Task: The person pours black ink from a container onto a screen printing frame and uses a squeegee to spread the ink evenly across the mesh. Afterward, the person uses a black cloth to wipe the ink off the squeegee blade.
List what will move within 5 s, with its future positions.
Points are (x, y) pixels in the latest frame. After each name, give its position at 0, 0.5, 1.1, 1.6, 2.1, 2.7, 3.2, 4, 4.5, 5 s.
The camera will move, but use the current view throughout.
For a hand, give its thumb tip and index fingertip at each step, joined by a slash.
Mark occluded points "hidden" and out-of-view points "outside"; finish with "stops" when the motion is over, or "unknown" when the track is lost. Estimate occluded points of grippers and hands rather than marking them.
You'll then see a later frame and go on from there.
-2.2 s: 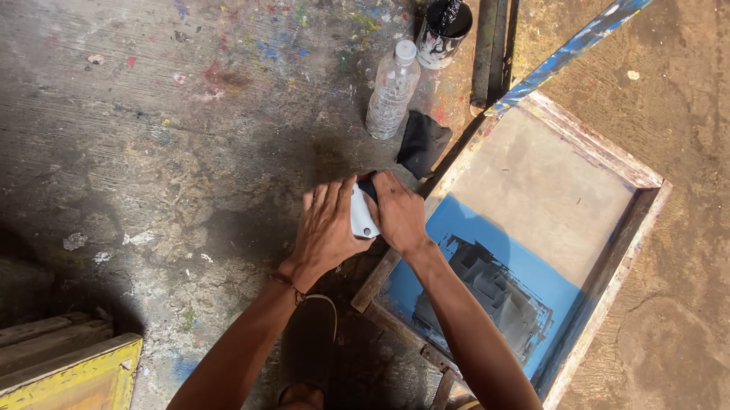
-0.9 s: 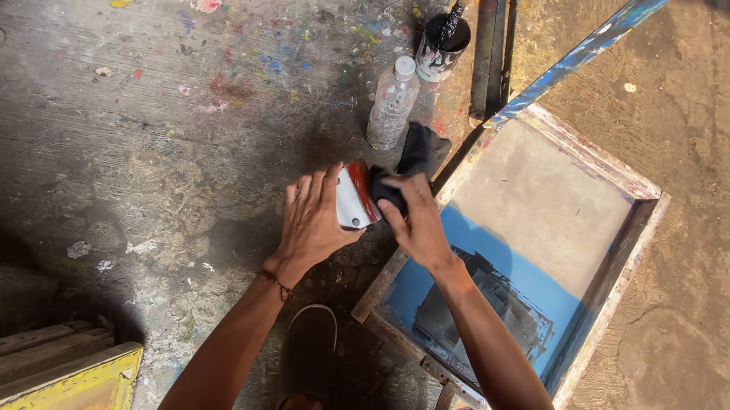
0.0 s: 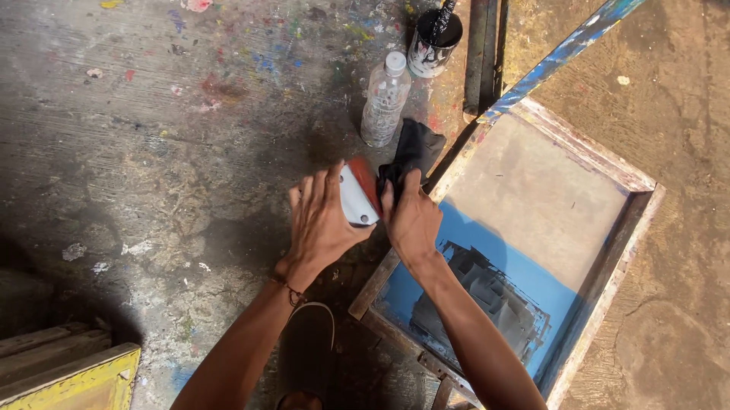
metal squeegee with red blade: (357, 194) (363, 203) (359, 211) (349, 197) (384, 253) (384, 248) (375, 231) (385, 254) (395, 252) (395, 230)
black wiping cloth: (392, 182) (380, 163) (390, 205) (404, 231) (415, 217) (424, 220) (412, 208) (408, 230) (426, 207) (432, 225)
left hand: (366, 226)/(340, 165) (369, 234)/(353, 169) (373, 253)/(356, 173) (371, 237)/(341, 164) (395, 302)/(388, 212) (396, 293)/(387, 213) (399, 260)/(375, 214) (399, 294)/(394, 226) (392, 294)/(396, 219) (390, 239)/(389, 218)
right hand: (389, 186)/(405, 192) (373, 168)/(387, 175) (378, 174)/(384, 187) (416, 198)/(408, 220) (399, 207)/(405, 209) (414, 203)/(419, 213) (401, 207)/(407, 209) (410, 210)/(414, 230) (418, 202)/(422, 207) (432, 211)/(428, 210)

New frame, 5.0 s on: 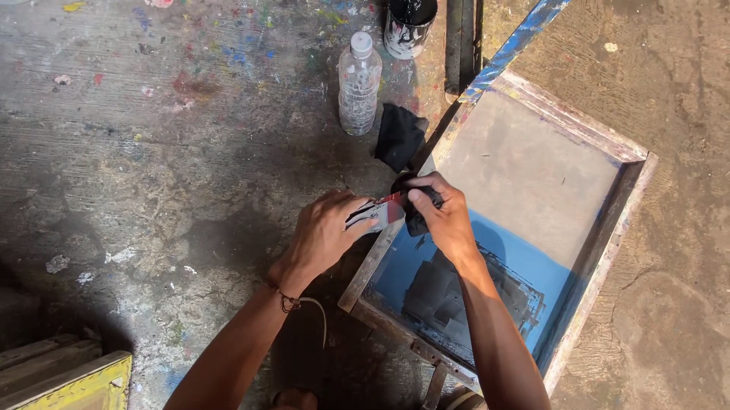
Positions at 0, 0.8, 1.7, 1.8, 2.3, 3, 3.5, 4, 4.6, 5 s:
metal squeegee with red blade: (378, 213) (377, 199) (364, 211) (354, 205) (332, 187) (354, 194) (342, 201) (342, 215) (336, 216) (336, 216)
black wiping cloth: (415, 205) (394, 234) (410, 176) (400, 179) (384, 220) (384, 196) (377, 200) (398, 205) (402, 195) (370, 211)
left hand: (372, 222)/(371, 201) (368, 215)/(373, 199) (359, 198)/(354, 204) (348, 192)/(346, 202) (318, 186)/(324, 195) (373, 192)/(370, 206) (335, 184)/(364, 191) (338, 217)/(317, 191) (385, 246)/(385, 217) (339, 200)/(375, 194)
right hand: (414, 190)/(411, 189) (391, 181)/(396, 185) (393, 168)/(399, 166) (388, 173)/(395, 171) (376, 201)/(382, 203) (371, 215)/(373, 208) (363, 219)/(356, 210) (418, 190)/(411, 187) (391, 180)/(397, 186) (359, 196)/(366, 204)

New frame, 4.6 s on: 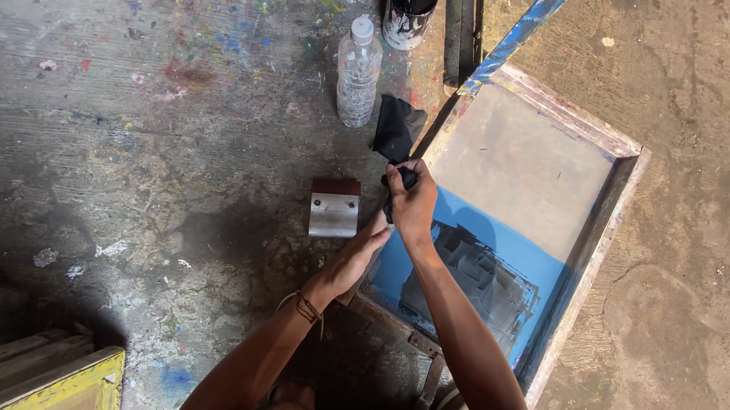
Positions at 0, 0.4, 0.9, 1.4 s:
black wiping cloth: (399, 186) (367, 201) (360, 209) (378, 200)
left hand: (381, 237)/(381, 207) (335, 189)/(372, 184) (342, 196)/(365, 188) (325, 226)/(305, 211)
right hand: (389, 169)/(394, 176) (356, 186)/(363, 194) (355, 192)/(359, 195) (367, 204)/(380, 187)

